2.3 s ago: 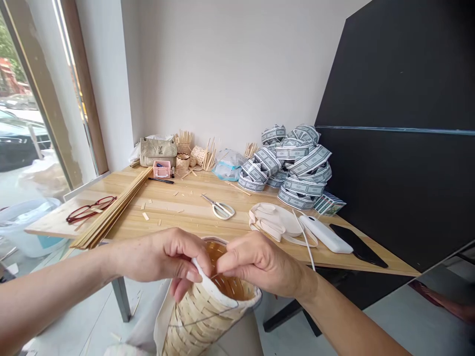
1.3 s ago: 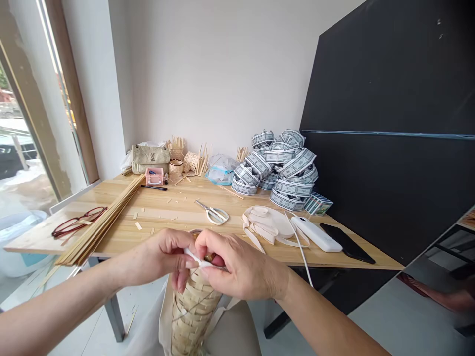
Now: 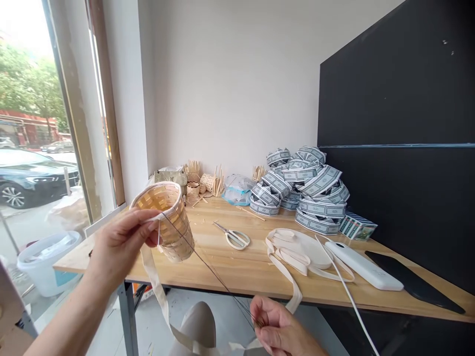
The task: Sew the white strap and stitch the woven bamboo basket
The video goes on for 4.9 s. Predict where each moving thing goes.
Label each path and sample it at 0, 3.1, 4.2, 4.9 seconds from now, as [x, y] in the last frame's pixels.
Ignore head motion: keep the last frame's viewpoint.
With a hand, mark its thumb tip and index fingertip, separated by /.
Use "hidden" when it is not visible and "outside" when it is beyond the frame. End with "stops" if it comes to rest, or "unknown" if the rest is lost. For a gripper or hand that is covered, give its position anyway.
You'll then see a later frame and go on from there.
woven bamboo basket: [168, 222] [218, 256] [212, 246] [202, 238]
white fabric strap: [157, 287] [190, 289] [196, 300] [208, 325]
needle with dark thread: [249, 316] [228, 275] [215, 261] [222, 271]
left hand: [155, 222]/[161, 219] [195, 245]/[193, 245] [203, 256]/[203, 256] [207, 271]/[215, 269]
right hand: [259, 329]/[255, 319] [243, 291]/[229, 285] [228, 275]/[211, 255] [233, 281]/[220, 292]

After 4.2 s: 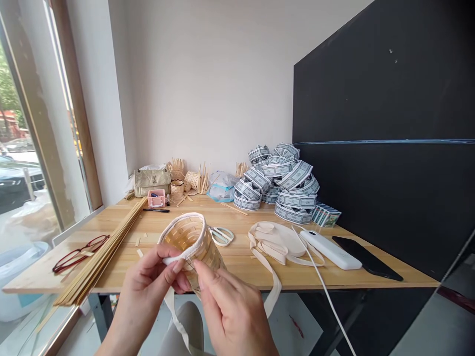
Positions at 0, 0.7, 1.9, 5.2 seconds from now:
woven bamboo basket: [191, 249] [181, 242] [191, 248] [212, 335]
white fabric strap: [174, 311] [187, 338] [192, 349] [174, 317]
needle with dark thread: [194, 265] [203, 274] [206, 279] [343, 243]
left hand: [181, 261]/[182, 261] [187, 276]/[195, 273] [194, 280]/[205, 280] [223, 296]/[216, 283]
right hand: [207, 279]/[190, 259] [213, 284]/[201, 297] [219, 288]/[204, 261] [353, 225]/[353, 231]

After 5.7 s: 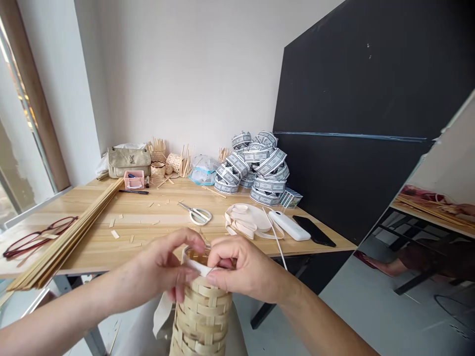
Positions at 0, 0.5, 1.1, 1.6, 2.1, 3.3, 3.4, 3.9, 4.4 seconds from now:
woven bamboo basket: [202, 311] [214, 308] [212, 310] [206, 317] [197, 335] [178, 326] [175, 329] [174, 345] outside
white fabric strap: [163, 309] [181, 285] [172, 280] [165, 292] [151, 308] [151, 298] [148, 300] [143, 319] [174, 326]
needle with dark thread: [252, 227] [201, 239] [202, 245] [202, 262] [196, 272] [189, 255] [187, 260] [183, 274] [182, 289]
left hand: [200, 268]/[196, 252] [193, 272]/[179, 278] [201, 247]/[189, 243] [197, 266]/[188, 268] [188, 280]/[181, 289] [182, 275]/[175, 278] [181, 279]/[174, 282] [175, 298]/[167, 300] [166, 309]/[169, 327]
right hand: [210, 279]/[219, 282] [221, 269]/[231, 271] [220, 279]/[231, 276] [216, 295]/[229, 290] [209, 315]/[222, 308] [200, 301]/[212, 305] [197, 308]/[211, 311] [189, 325]/[204, 326] [191, 336]/[200, 339]

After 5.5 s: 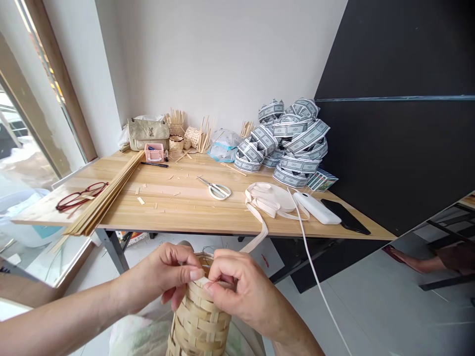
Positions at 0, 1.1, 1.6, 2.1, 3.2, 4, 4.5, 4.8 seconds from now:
woven bamboo basket: [199, 316] [197, 216] [177, 188] [178, 188] [189, 229] [200, 274] [196, 273] [196, 267]
white fabric strap: [200, 283] [243, 291] [219, 247] [219, 240] [228, 261] [214, 261] [243, 262] [246, 255]
needle with dark thread: [206, 255] [234, 181] [214, 201] [214, 204] [203, 237] [209, 244] [207, 233] [202, 231]
left hand: [209, 269]/[196, 285] [183, 261]/[203, 270] [167, 228]/[176, 232] [173, 222]/[184, 228] [188, 240]/[200, 252] [205, 249]/[205, 254] [206, 235]/[200, 240] [207, 227]/[198, 234]
right hand: [210, 283]/[221, 295] [253, 181]/[250, 195] [230, 210]/[227, 225] [218, 215]/[218, 226] [218, 225]/[212, 242] [213, 237]/[210, 252] [211, 232]/[218, 244] [207, 226]/[214, 235]

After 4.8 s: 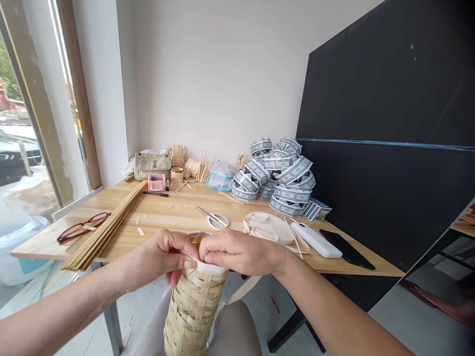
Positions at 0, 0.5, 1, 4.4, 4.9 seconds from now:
woven bamboo basket: [194, 305] [192, 265] [189, 233] [169, 194] [160, 192]
white fabric strap: [241, 292] [215, 309] [198, 304] [173, 244] [168, 253]
left hand: [205, 261]/[197, 269] [199, 246]/[197, 259] [187, 246]/[201, 253] [171, 216]/[182, 208] [163, 213]/[172, 208]
right hand: [205, 260]/[211, 270] [200, 253]/[182, 226] [197, 252]/[187, 230] unknown

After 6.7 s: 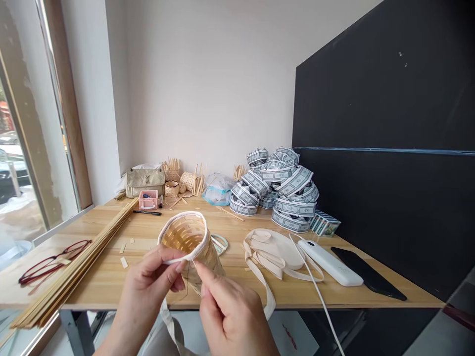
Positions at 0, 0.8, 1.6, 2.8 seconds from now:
woven bamboo basket: [191, 249] [188, 251] [185, 253] [182, 255]
white fabric strap: [169, 321] [186, 354] outside outside
needle with dark thread: [194, 269] [204, 294] [204, 296] [202, 301]
left hand: [183, 263]/[186, 262] [182, 289]/[196, 281] [182, 288]/[196, 283] [183, 290]/[192, 288]
right hand: [215, 287]/[192, 260] [207, 292]/[194, 291] [208, 306]/[191, 286] [212, 318]/[195, 294]

